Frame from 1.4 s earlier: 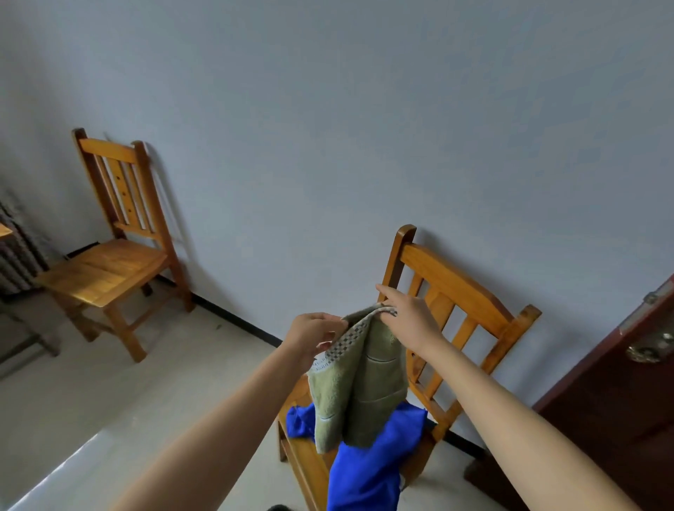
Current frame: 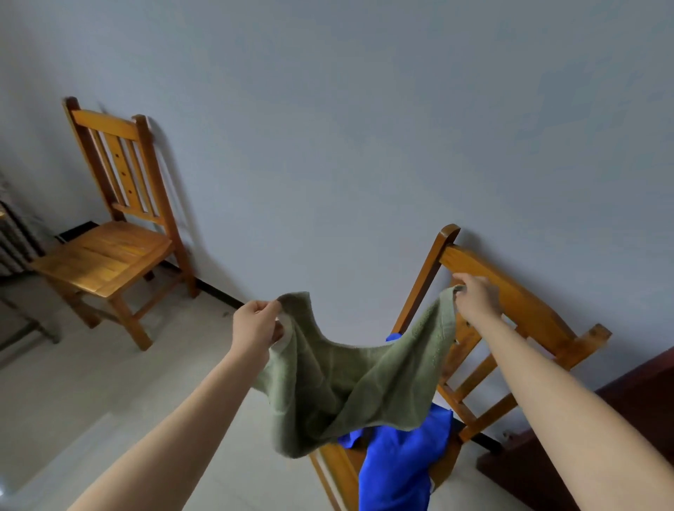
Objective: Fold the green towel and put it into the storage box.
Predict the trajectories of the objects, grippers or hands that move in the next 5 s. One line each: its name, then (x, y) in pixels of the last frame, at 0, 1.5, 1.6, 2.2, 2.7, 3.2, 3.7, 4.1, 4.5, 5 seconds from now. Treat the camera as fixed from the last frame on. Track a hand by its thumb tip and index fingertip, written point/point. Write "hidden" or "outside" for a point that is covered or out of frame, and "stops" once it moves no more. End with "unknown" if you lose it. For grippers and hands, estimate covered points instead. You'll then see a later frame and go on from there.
green striped towel: (353, 388) (369, 299) (376, 280) (430, 291) (455, 451) (425, 433) (377, 406) (367, 410) stops
left hand: (276, 306)/(277, 311) (289, 229)/(286, 228) (289, 197)/(284, 196) (336, 244)/(347, 241) (380, 474)/(382, 479) (343, 439)/(348, 436) (301, 395)/(302, 392) (295, 395)/(294, 394) (302, 404)/(305, 399) (308, 395)/(310, 393)
right hand: (463, 289)/(458, 276) (453, 214)/(452, 210) (463, 181)/(461, 173) (531, 196)/(541, 192) (510, 376)/(510, 377) (468, 373)/(467, 377) (415, 353)/(416, 357) (390, 353)/(390, 353) (384, 353)/(386, 356) (382, 356)/(382, 358)

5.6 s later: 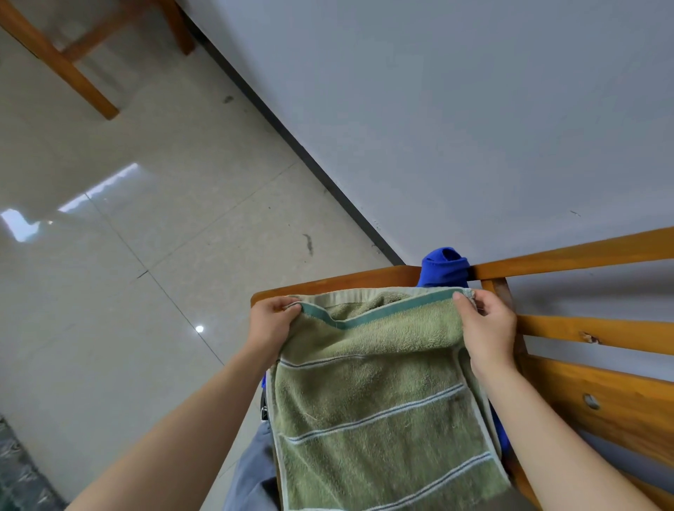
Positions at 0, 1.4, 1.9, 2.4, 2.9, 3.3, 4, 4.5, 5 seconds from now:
green striped towel: (381, 402) (371, 408) (357, 406) (347, 376) (341, 348) (341, 349) (382, 376) (367, 388) (320, 394)
left hand: (297, 301)/(302, 299) outside/(137, 436) (223, 491)/(228, 482) (219, 392)/(224, 381) (233, 310)/(231, 300) (265, 381)/(250, 373) (279, 426)/(274, 415) (331, 439)/(338, 397) (269, 391)/(282, 379)
right hand: (455, 291)/(454, 293) (647, 347)/(609, 336) (503, 415)/(497, 409) (455, 320)/(454, 312) (424, 270)/(430, 271) (432, 331)/(453, 316) (499, 376)/(503, 377) (443, 392)/(454, 397) (328, 415)/(345, 425)

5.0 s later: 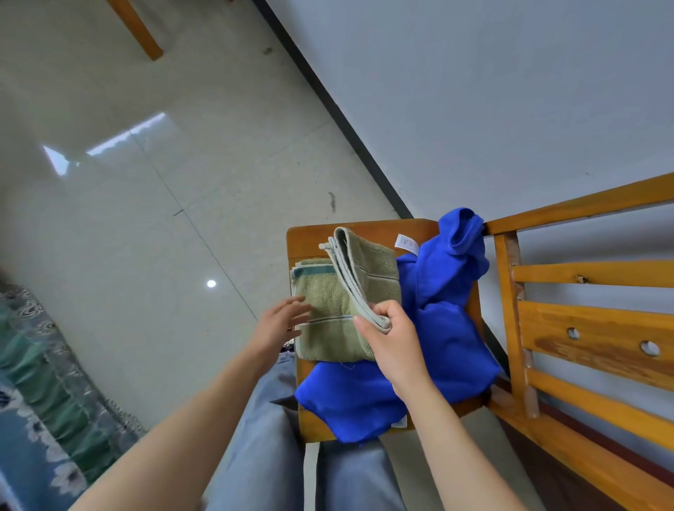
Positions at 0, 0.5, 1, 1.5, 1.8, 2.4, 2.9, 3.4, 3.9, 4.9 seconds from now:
green striped towel: (348, 298) (340, 302) (338, 299) (340, 295) (353, 299) (268, 271) hidden hidden hidden hidden
left hand: (300, 302)/(309, 298) (287, 295)/(285, 293) (308, 384)/(323, 337) (325, 368)/(324, 322) (327, 336)/(329, 312) (200, 353)/(167, 315) unknown
right hand: (352, 316)/(367, 322) (332, 334)/(329, 321) (379, 375)/(357, 325) (371, 345)/(361, 327) (386, 343)/(375, 321) (370, 278)/(321, 264) unknown

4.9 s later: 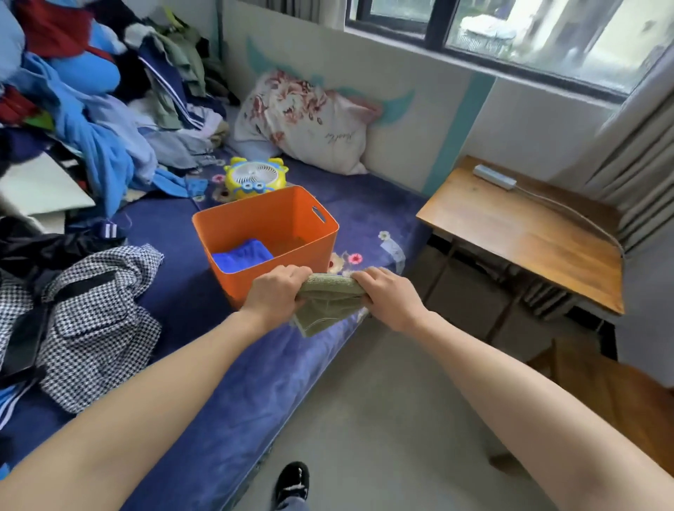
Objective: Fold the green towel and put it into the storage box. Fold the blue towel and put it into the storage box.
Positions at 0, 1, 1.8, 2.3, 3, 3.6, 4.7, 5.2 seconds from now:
green striped towel: (329, 299) (313, 200) (288, 201) (298, 258) (300, 246) (300, 246) hidden hidden
left hand: (297, 297)/(304, 276) (296, 192)/(295, 178) (277, 213)/(274, 200) (295, 276)/(294, 269) (277, 234)/(272, 233) (264, 137)/(256, 130) (317, 313)/(293, 321) outside
right hand: (366, 294)/(357, 274) (337, 187)/(325, 181) (309, 201)/(303, 197) (317, 259)/(311, 259) (331, 224)/(329, 221) (327, 132)/(319, 124) (330, 218)/(305, 220) outside

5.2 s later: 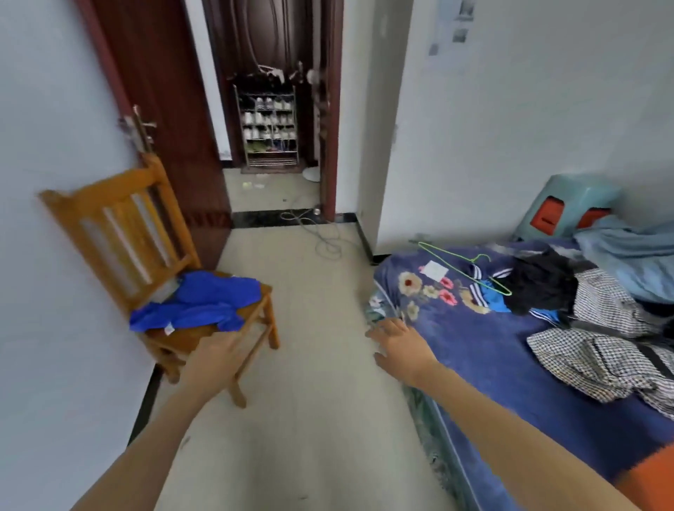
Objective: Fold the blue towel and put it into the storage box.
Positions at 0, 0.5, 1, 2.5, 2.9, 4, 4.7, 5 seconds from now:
blue towel with white tag: (187, 315) (187, 315) (187, 315) (187, 315) (187, 315) (190, 307) (166, 239) (155, 209)
left hand: (247, 356)/(243, 341) (184, 367)/(181, 355) (206, 303)/(201, 300) (181, 290)/(177, 297) (156, 313)/(152, 321) (151, 304)/(146, 311) (143, 219)/(143, 214) (117, 180)/(124, 174)
right hand: (370, 349)/(363, 327) (300, 323)/(292, 309) (286, 265)/(278, 258) (203, 252)/(194, 257) (177, 281)/(170, 286) (144, 288)/(142, 292) (134, 197)/(129, 201) (115, 157)/(111, 159)

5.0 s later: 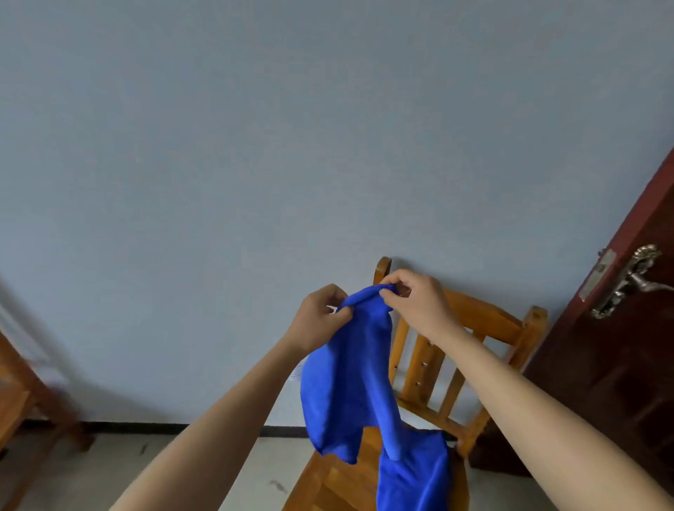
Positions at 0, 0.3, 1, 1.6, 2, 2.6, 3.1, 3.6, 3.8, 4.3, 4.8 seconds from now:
blue towel with white tag: (350, 374) (325, 356) (332, 337) (297, 395) (286, 392) (279, 345) (254, 294) (395, 365) (433, 410) outside outside
left hand: (345, 310)/(348, 311) (333, 281)/(337, 270) (276, 269)/(278, 268) (304, 314)/(322, 316) (288, 346)/(287, 333) (202, 305)/(208, 299) (164, 240)/(174, 252) (329, 410)/(330, 404) (365, 451)/(393, 448) outside outside
right hand: (382, 288)/(376, 286) (378, 242)/(372, 238) (424, 278)/(419, 275) (324, 334)/(330, 295) (339, 293)/(333, 292) (357, 243)/(353, 241) (357, 202)/(354, 201) (452, 253)/(452, 253) (485, 282)/(489, 284) (524, 399)/(521, 398) (482, 413)/(478, 412)

